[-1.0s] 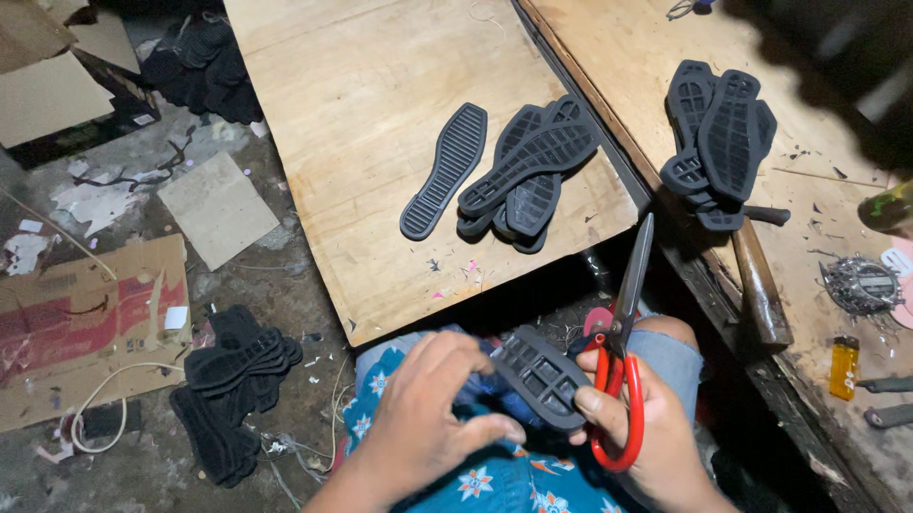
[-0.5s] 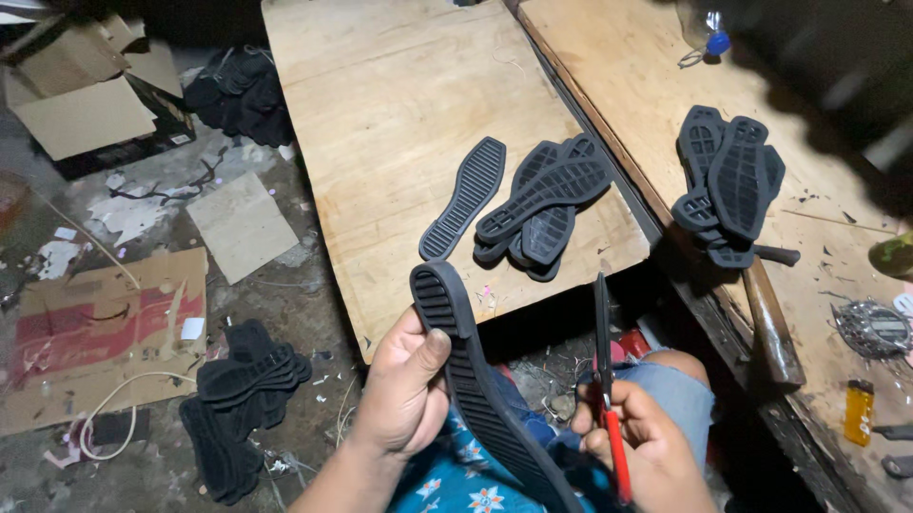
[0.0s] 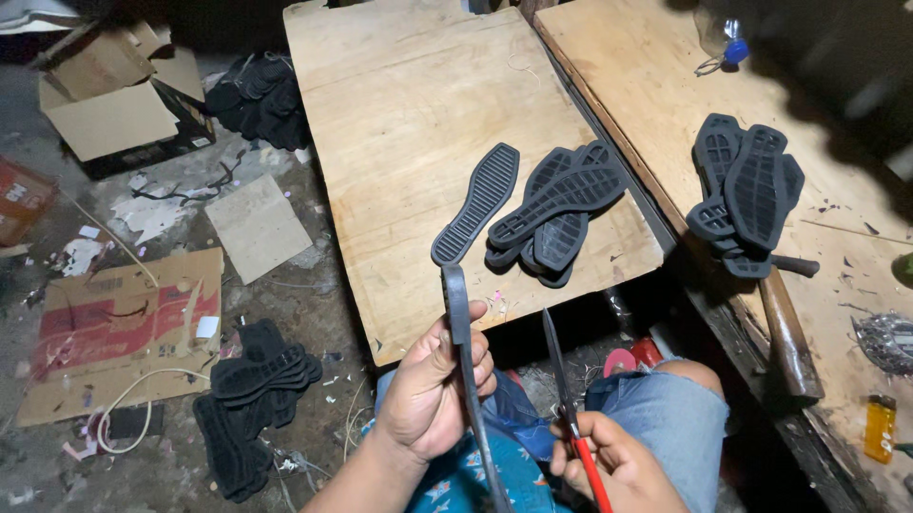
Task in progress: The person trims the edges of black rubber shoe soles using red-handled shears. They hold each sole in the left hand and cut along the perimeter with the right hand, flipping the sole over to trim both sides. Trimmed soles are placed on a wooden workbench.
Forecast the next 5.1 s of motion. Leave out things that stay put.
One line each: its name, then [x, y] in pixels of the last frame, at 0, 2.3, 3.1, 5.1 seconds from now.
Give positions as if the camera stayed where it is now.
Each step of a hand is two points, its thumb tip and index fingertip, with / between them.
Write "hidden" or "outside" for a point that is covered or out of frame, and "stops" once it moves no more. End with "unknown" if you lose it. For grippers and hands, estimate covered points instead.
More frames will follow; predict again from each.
red-handled shears: [569, 413] [635, 359] [640, 360] [645, 363]
black rubber shoe sole: [469, 388] [564, 202] stops
left hand: [448, 336]/[482, 310] outside/[660, 492] outside/[716, 466] outside/[801, 442]
right hand: [568, 469]/[556, 433] [627, 380]/[649, 363] [629, 374]/[651, 355] [639, 387]/[658, 372]

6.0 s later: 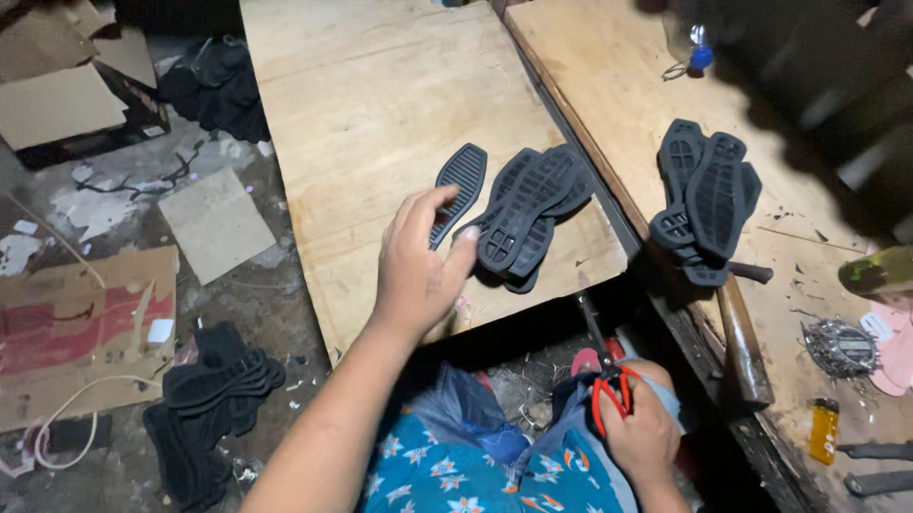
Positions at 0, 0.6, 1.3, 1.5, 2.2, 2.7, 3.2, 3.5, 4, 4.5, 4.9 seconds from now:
red-handled shears: [606, 366] [604, 365] [561, 367] [558, 384] [522, 417] [521, 429] [522, 431] [524, 434] stops
black rubber shoe sole: [455, 192] [398, 226] [504, 395] [449, 365] [441, 373] [437, 378] [436, 384] [435, 384] [435, 385] [439, 388] [440, 390]
left hand: [465, 240]/[450, 198] [391, 259]/[362, 221] [496, 431]/[500, 380] [457, 367]/[469, 343] [435, 360]/[448, 334] [430, 368]/[449, 343] [433, 374]/[452, 356] [433, 377]/[457, 363] [441, 389]/[460, 367] [447, 394]/[462, 368] [451, 397]/[467, 361]
right hand: [602, 392]/[621, 378] [601, 393]/[622, 378] [535, 419]/[545, 367] [547, 424]/[548, 381] [530, 470]/[535, 414] [525, 476]/[540, 430] [525, 478]/[541, 430] [522, 480]/[538, 433] [518, 486]/[542, 429] [521, 486]/[538, 428] [521, 494]/[538, 429]

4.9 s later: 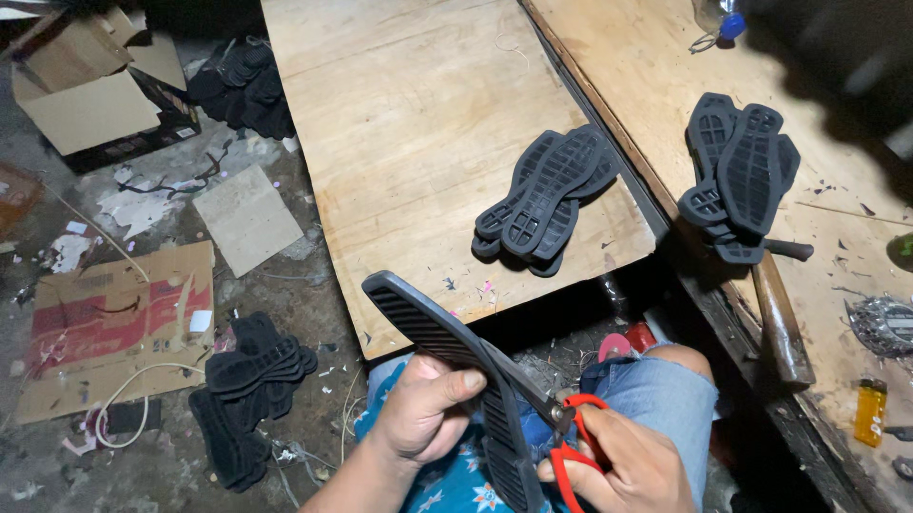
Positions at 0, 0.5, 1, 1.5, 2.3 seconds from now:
left hand: [478, 378]/[493, 343] [449, 366]/[460, 325] [455, 369]/[473, 341] [459, 372]/[479, 345] [467, 384]/[484, 359]
right hand: [550, 473]/[566, 410] [569, 466]/[565, 407] [549, 481]/[565, 419] [554, 476]/[576, 420] [555, 476]/[576, 416]

